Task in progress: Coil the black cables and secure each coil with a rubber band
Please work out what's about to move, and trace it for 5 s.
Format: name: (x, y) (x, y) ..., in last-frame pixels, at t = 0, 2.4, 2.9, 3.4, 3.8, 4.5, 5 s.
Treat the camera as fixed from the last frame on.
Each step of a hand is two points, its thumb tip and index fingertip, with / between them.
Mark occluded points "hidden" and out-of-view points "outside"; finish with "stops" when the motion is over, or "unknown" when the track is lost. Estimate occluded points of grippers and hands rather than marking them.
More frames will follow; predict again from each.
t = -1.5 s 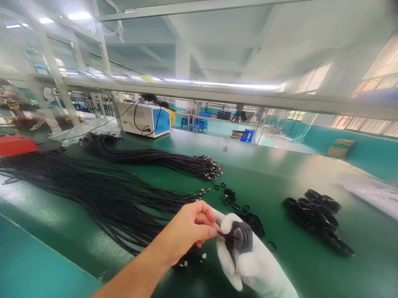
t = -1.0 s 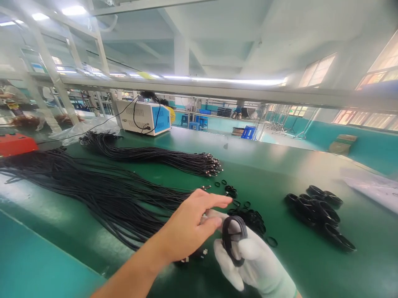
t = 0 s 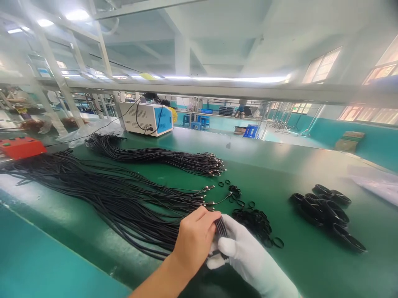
black cable: hidden (151, 202) (192, 223) (232, 245) (245, 230) (242, 249) (261, 243)
left hand: (208, 222)/(223, 216) (149, 198)/(146, 197) (184, 209)/(194, 197) (225, 235)/(228, 248) (222, 219)/(229, 220) (222, 219)/(225, 227) unknown

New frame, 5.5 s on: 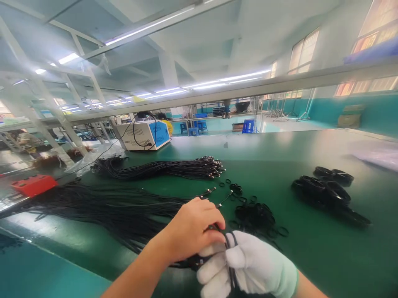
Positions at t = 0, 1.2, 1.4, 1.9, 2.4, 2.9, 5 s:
black cable: (231, 252) (239, 223) (232, 235) (221, 275) (233, 232) (218, 263) (219, 283)
left hand: (227, 237)/(223, 236) (207, 241)/(213, 243) (222, 256)/(219, 261) (213, 248)/(218, 252) (205, 259)/(213, 259) (215, 251)/(205, 249) (210, 269)/(226, 262)

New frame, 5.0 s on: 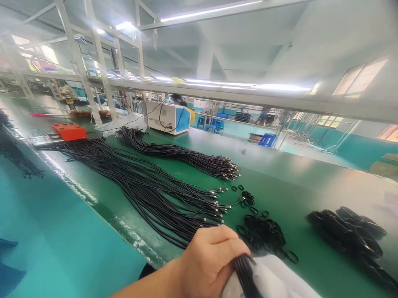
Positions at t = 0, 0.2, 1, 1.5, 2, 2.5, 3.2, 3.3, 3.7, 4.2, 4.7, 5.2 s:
black cable: (246, 275) (238, 263) (243, 245) (239, 243) (242, 235) (238, 242) (252, 242) (253, 239) (258, 219) (272, 243) (245, 233) (238, 232)
black rubber band: hidden hidden hidden hidden hidden hidden hidden hidden (247, 213) (248, 250) (236, 231) (229, 230)
left hand: (238, 259)/(255, 259) (227, 245)/(247, 249) (233, 231)/(237, 224) (229, 230)/(234, 234) (234, 258)/(235, 258) (228, 227)/(232, 229) (256, 218)/(260, 223) (256, 215)/(258, 218) (244, 215)/(240, 217) (237, 245)/(236, 242) (232, 251)/(241, 217) (230, 235)/(232, 238)

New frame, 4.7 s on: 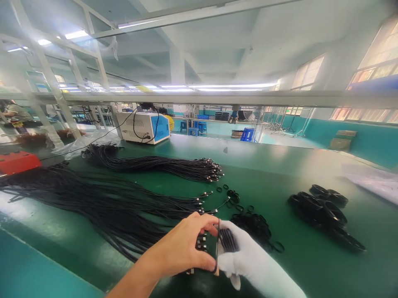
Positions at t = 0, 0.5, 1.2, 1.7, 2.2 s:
black cable: (228, 243) (221, 243) (241, 245) (226, 247) (219, 236)
black rubber band: (218, 244) (212, 243) (228, 240) hidden hidden
left hand: (213, 271)/(221, 227) (213, 250)/(216, 252) (228, 233)/(221, 227) (231, 237)/(231, 226) (221, 240)/(217, 241)
right hand: (219, 264)/(210, 228) (221, 255)/(211, 233) (247, 268)/(227, 236) (232, 231)/(210, 236) (215, 257)/(210, 233)

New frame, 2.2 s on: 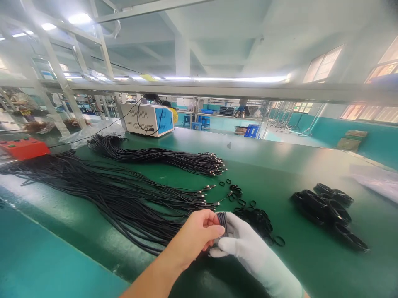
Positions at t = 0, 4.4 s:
left hand: (224, 231)/(219, 231) (164, 205)/(179, 182)
right hand: (217, 246)/(212, 224) (220, 224)/(218, 223)

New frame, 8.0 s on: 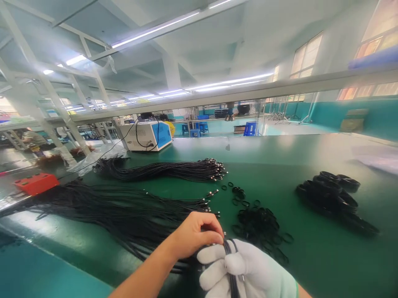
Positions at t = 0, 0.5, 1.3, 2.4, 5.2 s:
black cable: (231, 265) (243, 228) (226, 254) (220, 263) (211, 276)
left hand: (223, 240)/(223, 241) (215, 247)/(219, 250) (203, 234)/(208, 244) (215, 241)/(214, 238) (200, 258)/(219, 257)
right hand: (234, 271)/(218, 264) (241, 214)/(226, 205) (228, 242)/(213, 232) (212, 260)/(204, 257) unknown

